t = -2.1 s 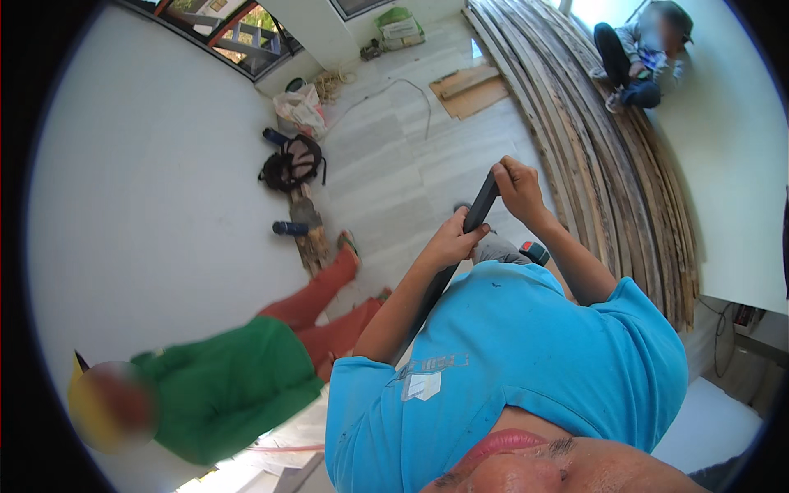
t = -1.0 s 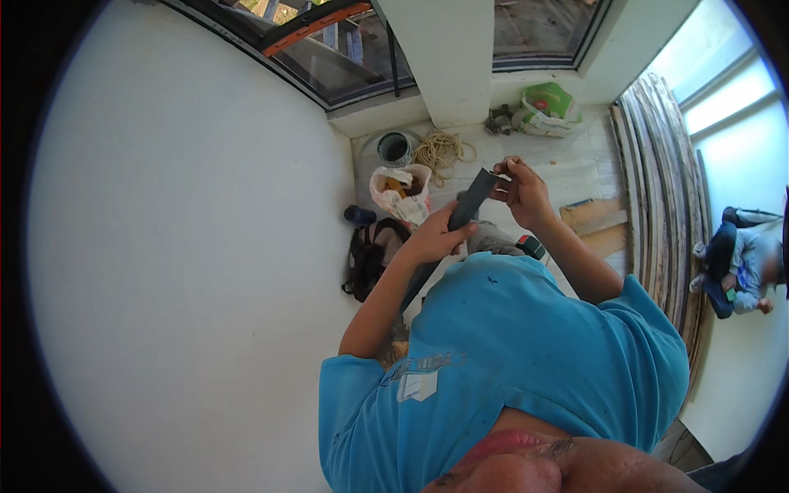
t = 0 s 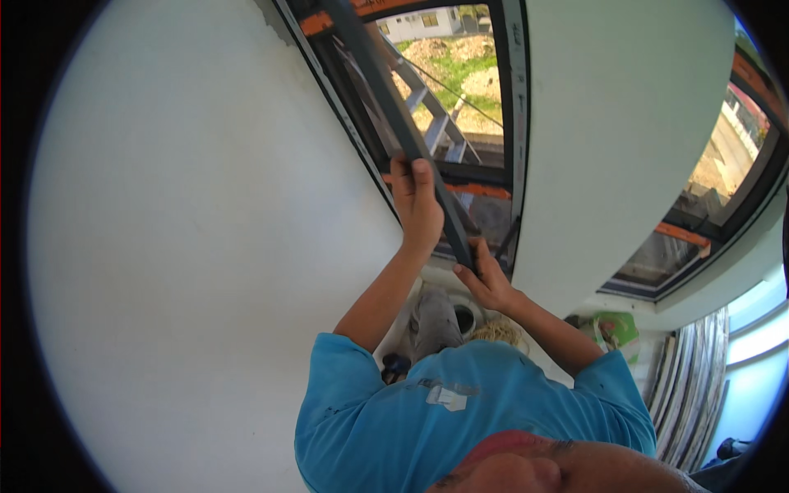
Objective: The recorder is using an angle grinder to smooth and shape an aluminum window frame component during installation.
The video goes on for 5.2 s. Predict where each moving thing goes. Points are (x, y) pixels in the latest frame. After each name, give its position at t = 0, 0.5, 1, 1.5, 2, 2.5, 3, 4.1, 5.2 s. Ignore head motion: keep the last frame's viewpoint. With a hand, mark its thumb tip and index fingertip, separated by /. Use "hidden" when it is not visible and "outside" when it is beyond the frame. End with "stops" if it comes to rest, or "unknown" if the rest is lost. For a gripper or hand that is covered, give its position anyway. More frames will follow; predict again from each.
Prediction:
dark gray aluminum strip: (399, 123) outside outside outside outside outside outside outside outside
left hand: (417, 163)/(420, 157) outside outside outside outside outside outside outside outside
right hand: (456, 269)/(463, 247) (354, 73)/(360, 61) (301, 4)/outside (294, 7)/outside (292, 6)/outside (296, 5)/outside (296, 3)/outside outside outside

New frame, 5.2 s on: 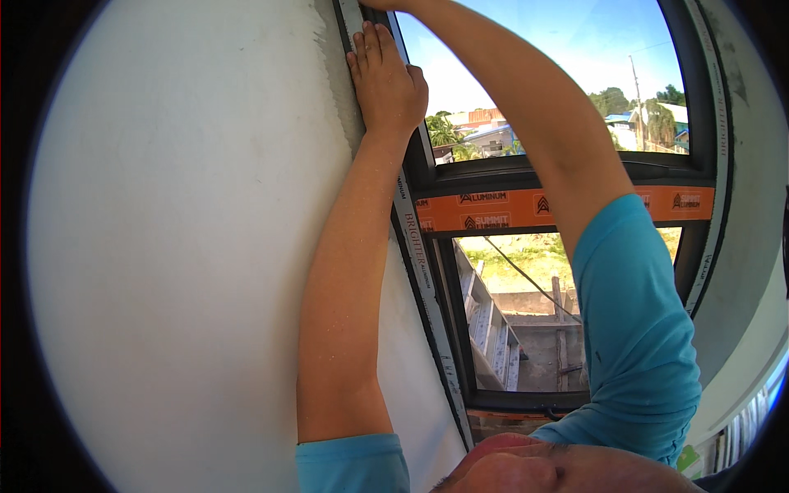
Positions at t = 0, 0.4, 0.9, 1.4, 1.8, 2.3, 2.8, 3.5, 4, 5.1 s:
dark gray aluminum strip: (397, 49) (395, 43) (393, 36) (388, 26) (393, 61) (426, 144) (392, 30) (393, 30) (406, 49) (406, 49)
left hand: (400, 67)/(373, 30) (405, 62)/(376, 28) (402, 65)/(370, 32) (411, 66)/(377, 34) (416, 68)/(376, 33) (411, 64)/(377, 31) (411, 72)/(379, 37) (408, 65)/(378, 30) (542, 236)/(506, 197) (490, 393)/(484, 383)

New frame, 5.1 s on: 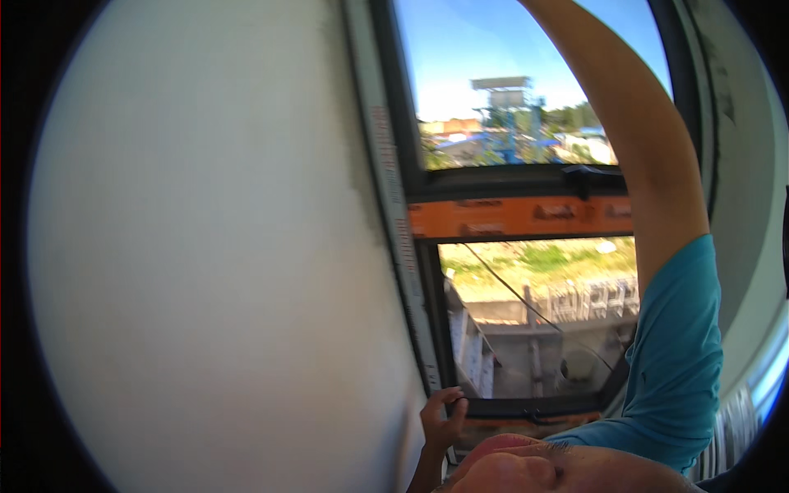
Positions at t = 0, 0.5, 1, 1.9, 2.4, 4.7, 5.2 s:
left hand: (468, 401)/(462, 392) (527, 373)/(528, 370) (627, 419)/(628, 416) unknown

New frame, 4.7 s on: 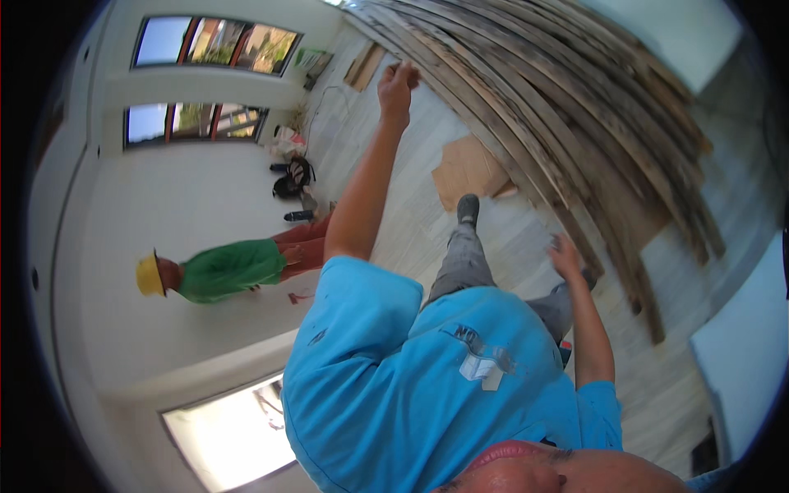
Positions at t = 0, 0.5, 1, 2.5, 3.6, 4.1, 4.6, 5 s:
dark gray aluminum strip: hidden hidden hidden (240, 141) (270, 138) (380, 155) (722, 442) hidden
left hand: (398, 66)/(403, 69) (398, 266)/(400, 272) (314, 172)/(319, 175) (287, 117)/(289, 118) (341, 108)/(349, 102) (438, 159)/(446, 152) (622, 241)/(639, 230) (737, 286)/(744, 278)
right hand: (549, 248)/(553, 233) (579, 176)/(587, 181) (373, 74)/(380, 71) (261, 127)/(261, 126) (319, 182)/(331, 190) (364, 314)/(366, 315) (619, 413)/(624, 411) unknown

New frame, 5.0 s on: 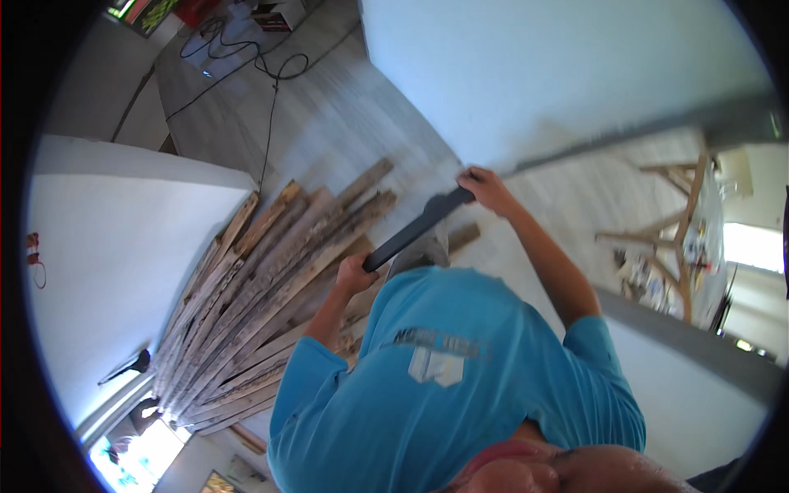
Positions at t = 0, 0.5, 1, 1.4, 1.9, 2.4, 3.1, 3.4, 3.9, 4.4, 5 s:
dark gray aluminum strip: (417, 227) (352, 64) (255, 125) (174, 56) (145, 55) (124, 50) (131, 20) (146, 6) outside hidden hidden
left hand: (376, 270)/(372, 253) (357, 61)/(350, 80) (246, 120)/(265, 121) (160, 55)/(172, 55) (139, 55)/(147, 57) (117, 49)/(123, 50) (136, 18)/(135, 21) outside/(158, 3) outside unknown
right hand: (457, 176)/(455, 172) (393, 22)/(390, 27) (263, 6)/(265, 8) outside (187, 10)/(189, 11) (175, 3)/(178, 4) outside outside outside unknown

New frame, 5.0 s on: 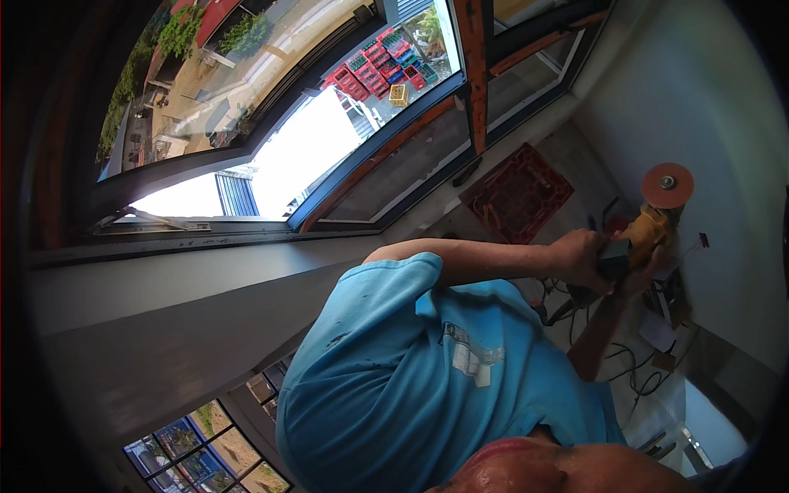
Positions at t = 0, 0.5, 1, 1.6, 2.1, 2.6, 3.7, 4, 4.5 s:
dark gray aluminum strip: (592, 281) (483, 185) (359, 164) (441, 131) stops
yellow and black angle grinder: (648, 230) (654, 265) (617, 255) (526, 202) (484, 174) (480, 153) (482, 150) (480, 149) (477, 144)
left hand: (604, 292)/(609, 256) (644, 245)/(626, 204) (465, 144)/(441, 128) (437, 146)/(434, 138) (439, 149)/(432, 142) (433, 153)/(431, 144) stops
right hand: (660, 250)/(642, 227) (673, 263)/(672, 240) (638, 257)/(632, 235) (536, 230)/(565, 196) (510, 217)/(533, 171) (509, 203)/(527, 156) (512, 198)/(527, 150) stops

